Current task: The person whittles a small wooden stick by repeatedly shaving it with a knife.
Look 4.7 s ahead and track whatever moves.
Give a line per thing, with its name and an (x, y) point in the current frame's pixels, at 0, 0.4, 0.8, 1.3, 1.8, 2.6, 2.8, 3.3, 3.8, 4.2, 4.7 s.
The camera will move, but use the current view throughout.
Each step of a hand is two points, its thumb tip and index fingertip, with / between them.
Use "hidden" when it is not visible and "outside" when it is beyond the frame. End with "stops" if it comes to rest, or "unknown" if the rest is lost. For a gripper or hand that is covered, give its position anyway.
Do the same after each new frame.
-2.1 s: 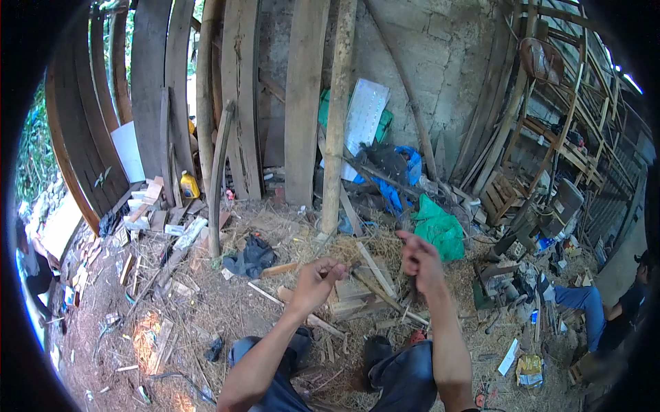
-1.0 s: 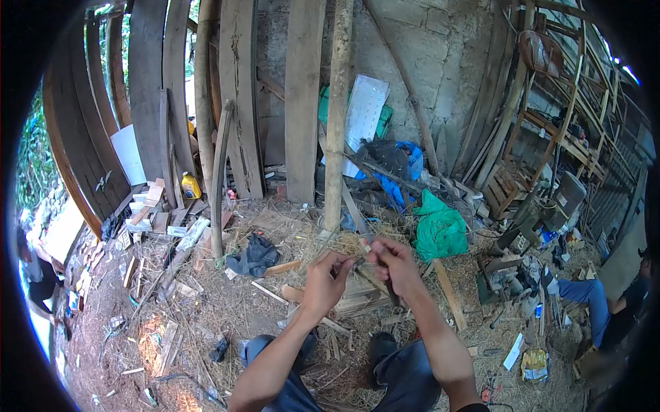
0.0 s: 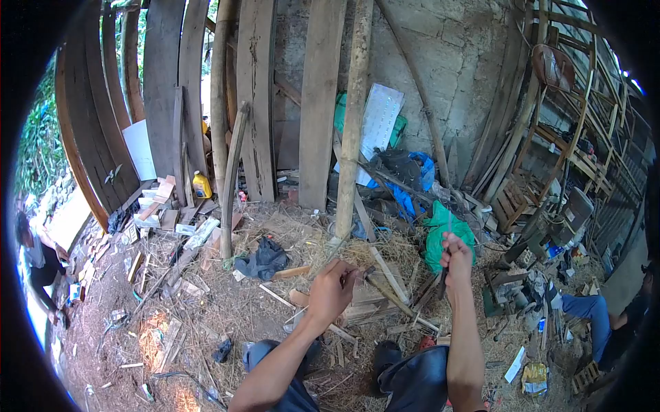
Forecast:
knife with dark handle: (448, 255) (392, 275) (406, 261) (381, 275) (404, 261) (399, 273) (391, 279) (427, 259) (389, 279) (406, 271) (384, 280)
small thin wooden stick: (357, 274) (370, 269) (350, 270) (344, 270) (354, 289) (369, 282) (366, 283) (365, 293) (365, 284) stops
left hand: (359, 274)/(355, 272) (368, 273)/(367, 270) (360, 264)/(358, 264) (352, 260)/(351, 259) (358, 292)/(358, 291) (371, 286)/(374, 286) (372, 285)/(374, 286) (370, 294)/(372, 294) (369, 283)/(371, 286) (364, 277)/(367, 280) (368, 277)/(369, 276)
right hand: (441, 237)/(435, 236) (387, 258)/(380, 260) (400, 256)/(397, 259) (370, 281)/(371, 276) (401, 256)/(399, 247) (393, 266)/(387, 270) (386, 269)/(384, 276) (422, 250)/(418, 258) (383, 268)/(383, 272) (404, 256)/(402, 262) (377, 273)/(371, 269)

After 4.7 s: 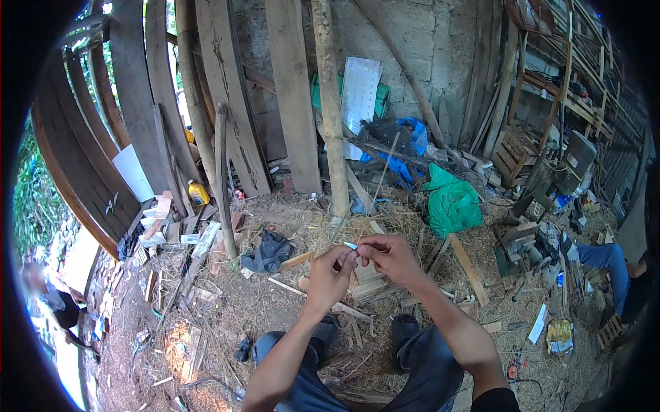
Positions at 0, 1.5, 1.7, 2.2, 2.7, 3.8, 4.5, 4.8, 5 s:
knife with dark handle: (371, 255) (416, 229) (425, 239) (408, 243) (414, 251) (412, 244) (428, 232) (381, 248) (375, 251)
small thin wooden stick: (351, 262) (358, 262) (354, 265) (363, 258) (352, 264) (350, 265) (341, 282) (362, 264) (361, 265)
left hand: (353, 255)/(355, 254) (359, 266)/(361, 263) (353, 268)/(356, 265) (364, 266)/(366, 263) (355, 268)/(359, 271) (352, 271)/(356, 269) (348, 281)/(349, 284) (366, 266)/(370, 266) (364, 262)/(367, 268)
right hand: (362, 249)/(356, 246) (403, 212)/(398, 216) (416, 209)/(409, 213) (397, 219)/(393, 226) (405, 219)/(399, 222) (399, 219)/(396, 228) (423, 207)/(417, 213) (376, 239)/(373, 246) (368, 244)/(366, 249)

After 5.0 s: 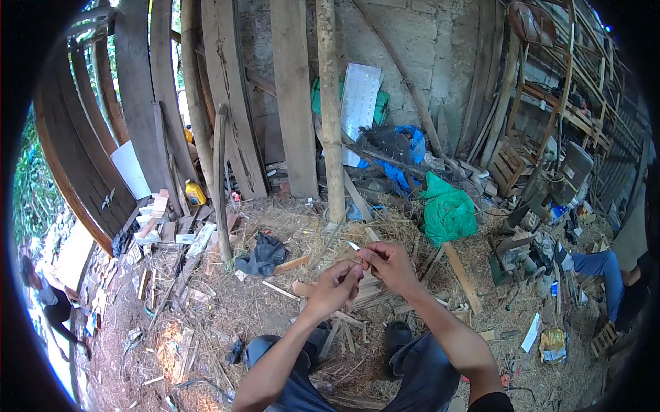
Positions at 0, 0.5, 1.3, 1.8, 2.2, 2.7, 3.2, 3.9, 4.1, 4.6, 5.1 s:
knife with dark handle: (371, 257) (437, 226) (403, 255) (383, 266) (422, 237) (384, 262) (383, 267) (418, 253) (388, 252) (376, 255) (380, 248)
small thin wooden stick: (357, 271) (350, 270) (353, 267) (352, 261) (352, 261) (358, 256) (354, 258) (350, 259) (344, 260) (340, 247) (333, 242)
left hand: (360, 269)/(363, 274) (355, 269)/(358, 281) (357, 269)/(356, 274) (353, 266)/(355, 273) (357, 266)/(357, 273) (357, 260)/(357, 263) (352, 264)/(351, 265) (345, 262)/(346, 263) (345, 259)/(349, 262) (341, 254)/(343, 249) (340, 247)/(338, 245)
right hand: (364, 250)/(362, 255) (428, 208)/(423, 210) (391, 229)/(388, 233) (373, 240)/(366, 245) (418, 212)/(410, 210) (371, 237)/(366, 241) (372, 240)/(367, 243) (408, 231)/(405, 234) (385, 246)/(385, 241) (374, 254)/(375, 249) (372, 250)/(372, 251)

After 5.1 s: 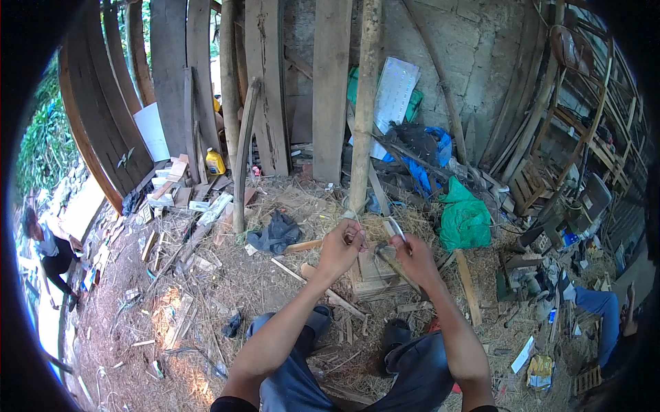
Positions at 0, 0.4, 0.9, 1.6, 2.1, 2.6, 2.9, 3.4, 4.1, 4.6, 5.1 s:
knife with dark handle: (403, 242) (401, 245) (412, 231) (405, 244) (436, 233) (447, 223) (437, 236) (388, 247) (400, 254) (409, 255) (433, 251)
small thin wooden stick: (358, 229) (351, 223) (363, 263) (370, 257) (360, 268) (354, 263) (348, 259) (365, 254) (371, 260) (381, 249) (368, 252)
left hand: (365, 235)/(362, 232) (353, 223)/(354, 226) (370, 259)/(370, 255) (374, 261)/(374, 256) (367, 273)/(367, 269) (358, 267)/(360, 263) (354, 265)/(356, 260) (367, 253)/(367, 246) (379, 260)/(381, 259) (381, 254)/(382, 255) (366, 252)/(368, 259)
right hand: (395, 242)/(395, 244) (392, 246)/(396, 247) (410, 225)/(408, 219) (401, 236)/(397, 242) (431, 224)/(425, 230) (442, 213)/(436, 216) (435, 220)/(428, 221) (382, 241)/(376, 243) (394, 239)/(389, 243) (398, 235)/(391, 240) (427, 228)/(421, 225)

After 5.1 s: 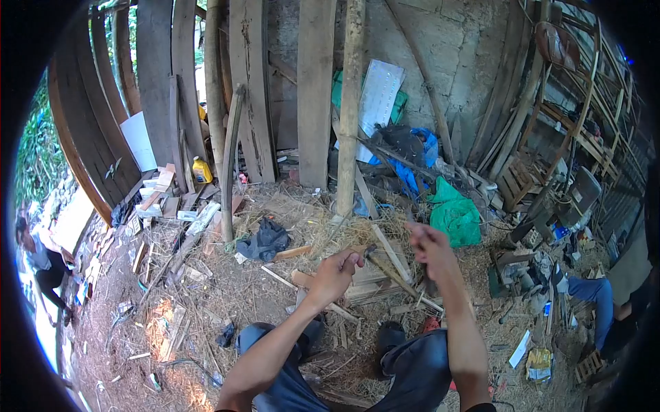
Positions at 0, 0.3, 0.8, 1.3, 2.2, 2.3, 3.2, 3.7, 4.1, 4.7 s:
knife with dark handle: (423, 253) (386, 263) (379, 258) (395, 255) (414, 254) (440, 243) (392, 264) (407, 263) (426, 245) (409, 238)
left hand: (354, 257)/(357, 264) (365, 256)/(366, 265) (365, 257)/(366, 267) (365, 259)/(365, 269) (367, 263)/(368, 268) (359, 262)/(360, 267) (361, 262)/(362, 257) (355, 261)/(357, 259) (354, 265)/(357, 264) (359, 257)/(362, 259)
right hand: (415, 230)/(410, 227) (376, 245)/(369, 246) (374, 245)/(372, 253) (387, 234)/(380, 239) (412, 222)/(405, 227) (434, 218)/(426, 221) (383, 241)/(375, 243) (407, 231)/(400, 230) (421, 221)/(414, 223) (403, 230)/(397, 230)

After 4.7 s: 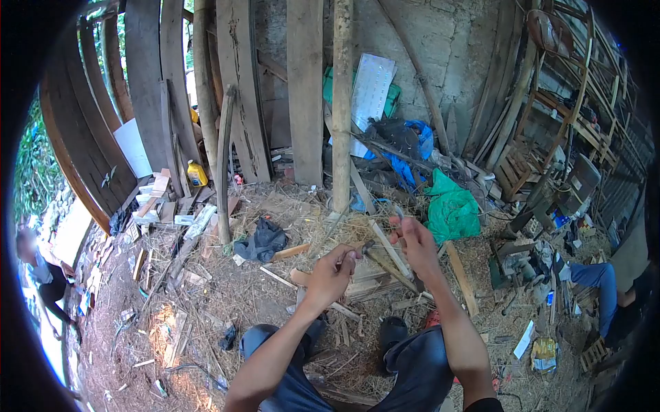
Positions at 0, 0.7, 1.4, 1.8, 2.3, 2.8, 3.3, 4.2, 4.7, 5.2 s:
knife with dark handle: (405, 234) (380, 265) (389, 260) (389, 260) (384, 265) (405, 254) (408, 256) (401, 256) (406, 252) (408, 251)
right hand: (398, 226)/(393, 226) (375, 241)/(366, 243) (378, 241)/(375, 247) (376, 240)/(373, 246) (377, 241)/(372, 245) (387, 235)/(384, 240) (404, 228)/(400, 230) (394, 233)/(389, 236) (398, 229)/(391, 228) (399, 229)/(393, 233)

